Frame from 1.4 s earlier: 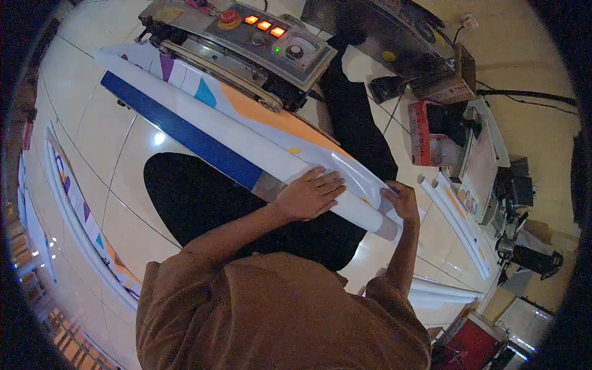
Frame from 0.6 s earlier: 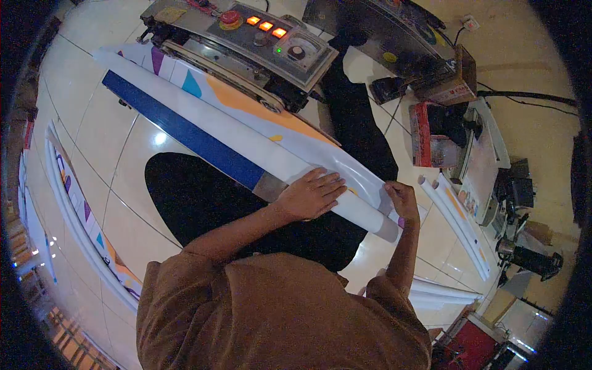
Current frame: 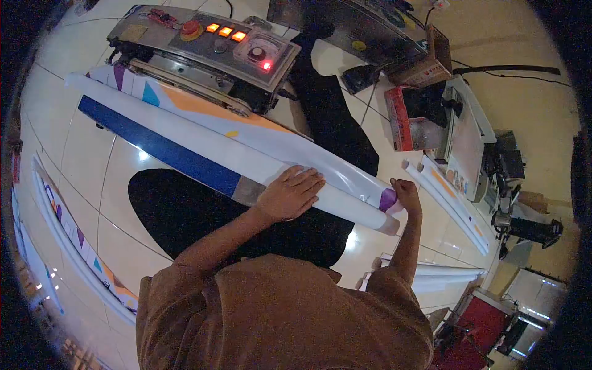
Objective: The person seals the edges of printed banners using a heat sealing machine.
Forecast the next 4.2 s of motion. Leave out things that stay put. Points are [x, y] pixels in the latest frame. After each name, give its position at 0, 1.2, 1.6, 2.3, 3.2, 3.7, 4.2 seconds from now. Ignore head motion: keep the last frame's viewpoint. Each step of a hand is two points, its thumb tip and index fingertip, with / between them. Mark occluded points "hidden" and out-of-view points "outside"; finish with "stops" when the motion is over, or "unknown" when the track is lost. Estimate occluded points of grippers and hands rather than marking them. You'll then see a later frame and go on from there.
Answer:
rolled white printed banner: [222, 143] [220, 142] [215, 140] [211, 141] [183, 135] [168, 136] [161, 126]
left hand: [315, 200]/[322, 182] [316, 198]/[322, 180] [314, 196]/[319, 179] [309, 201]/[312, 184] [302, 214]/[303, 191] [290, 215]/[286, 186] [199, 139]/[166, 126]
right hand: [391, 181]/[394, 190] [381, 185]/[378, 183] [374, 179]/[374, 175] [360, 168]/[361, 174] [349, 165]/[353, 173] [338, 160]/[345, 167] [325, 154]/[332, 162]

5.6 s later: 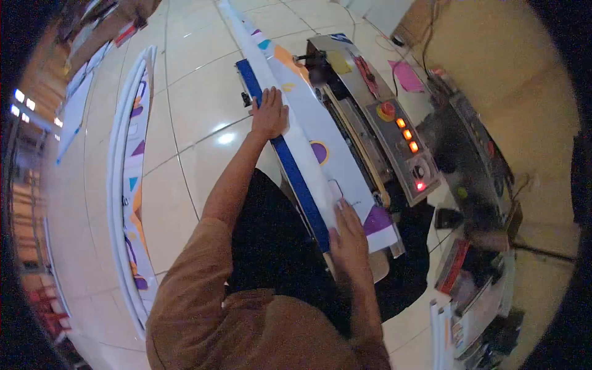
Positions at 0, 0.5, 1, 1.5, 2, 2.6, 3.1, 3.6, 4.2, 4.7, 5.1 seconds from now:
rolled white printed banner: [301, 134] [299, 132] [289, 114] [278, 97] [271, 83] [279, 77] [275, 71] [272, 64] [268, 56] [264, 49] [263, 43]
left hand: [285, 108]/[276, 90] [280, 99]/[273, 83] [291, 120]/[284, 101] [319, 190]/[320, 165] [330, 224]/[336, 200] [328, 205]/[318, 171] [322, 194]/[316, 160] [315, 180]/[309, 147] [308, 162]/[302, 132] [302, 135]/[296, 121] [296, 123]/[291, 111]
right hand: [332, 229]/[338, 206] [324, 236]/[332, 213] [323, 240]/[330, 218] [320, 232]/[325, 209] [342, 230]/[341, 225] stops

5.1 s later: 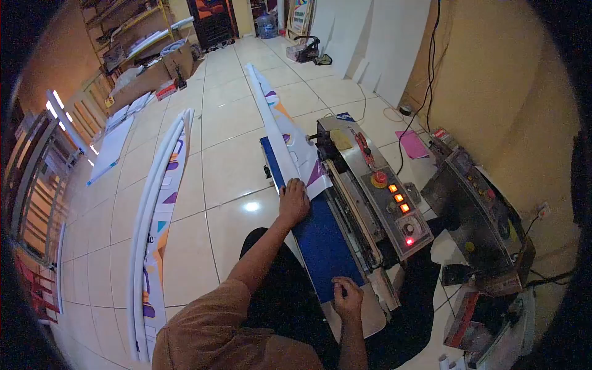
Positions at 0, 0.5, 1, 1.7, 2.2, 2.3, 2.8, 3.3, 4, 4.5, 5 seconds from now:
rolled white printed banner: [279, 125] [279, 122] [274, 119] [264, 116] [261, 111] [254, 112] [218, 168] [224, 161] [229, 160] [240, 171] [241, 171]
left hand: [305, 193]/[302, 183] [301, 184]/[295, 174] [297, 174]/[292, 166] [289, 163]/[281, 153] [271, 152]/[262, 153] [250, 155]/[243, 156] [195, 246]/[187, 242] [212, 245]/[208, 234] [220, 225]/[207, 214] [233, 248]/[226, 232] [234, 251]/[231, 242]
right hand: [338, 283]/[336, 280] [337, 282]/[335, 279] [336, 282]/[335, 279] [331, 294]/[329, 292] [327, 298]/[327, 294] stops

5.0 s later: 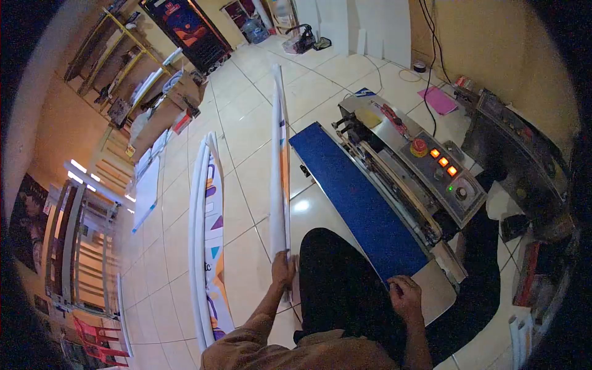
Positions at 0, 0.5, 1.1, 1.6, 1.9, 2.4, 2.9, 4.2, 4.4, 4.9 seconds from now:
rolled white printed banner: [278, 178] [279, 180] [269, 196] [252, 265] [246, 253] [230, 264] hidden hidden hidden hidden
left hand: [292, 258]/[287, 250] [285, 251]/[275, 238] [274, 285]/[268, 273] [272, 351]/[270, 342] [255, 279]/[246, 273] [259, 275]/[253, 274] [268, 256]/[263, 247] [343, 247]/[350, 239] [348, 252]/[353, 244] [349, 257]/[348, 252]
right hand: [392, 285]/[391, 282] [392, 285]/[391, 281] [393, 286]/[393, 282] [391, 286]/[389, 283] [394, 286]/[393, 283] [392, 285]/[392, 280] [390, 295]/[391, 290] outside outside/[458, 366] [472, 353]/[480, 340]

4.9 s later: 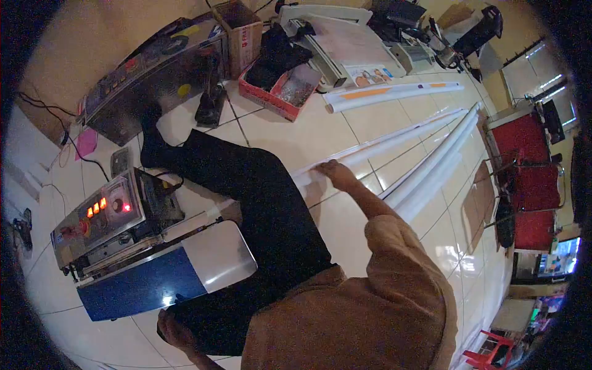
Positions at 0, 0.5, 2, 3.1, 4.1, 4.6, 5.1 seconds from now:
rolled white printed banner: [388, 144] [399, 148] [384, 145] [284, 227] [198, 304] [202, 303] [232, 283]
left hand: [174, 319]/[171, 316] [177, 313]/[175, 308] [219, 290]/[221, 285] [221, 245]/[225, 248] [183, 282]/[178, 274] [190, 278]/[184, 270] [196, 271]/[194, 268]
right hand: [330, 175]/[316, 166] [356, 180]/[350, 170] [344, 179]/[337, 165] [304, 253]/[290, 245] [208, 271]/[200, 258] [208, 270]/[204, 260] [226, 258]/[220, 250]

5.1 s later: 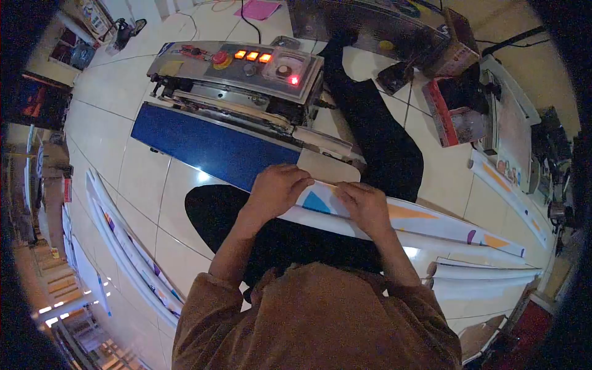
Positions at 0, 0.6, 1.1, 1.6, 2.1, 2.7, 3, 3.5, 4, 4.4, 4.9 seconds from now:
rolled white printed banner: [407, 227] [416, 223] [410, 224] [407, 225] [406, 226] [419, 224] [422, 220] [422, 220] [416, 215] stops
left hand: [308, 184]/[306, 179] [314, 179]/[310, 175] [305, 183]/[300, 168] [307, 180]/[306, 166] [317, 187]/[319, 178] [316, 175]/[314, 171] [321, 171]/[319, 167] [323, 163]/[319, 162] [319, 157]/[317, 154] [316, 157]/[315, 155] [320, 150]/[316, 148]
right hand: [340, 196]/[340, 186] [357, 200]/[356, 188] [329, 190]/[331, 177] [330, 192]/[333, 181] [332, 190]/[335, 181] [382, 206]/[382, 195] [399, 203]/[399, 196] [401, 200]/[402, 196] [364, 179]/[365, 173] [353, 177]/[354, 172] [407, 188]/[406, 188]

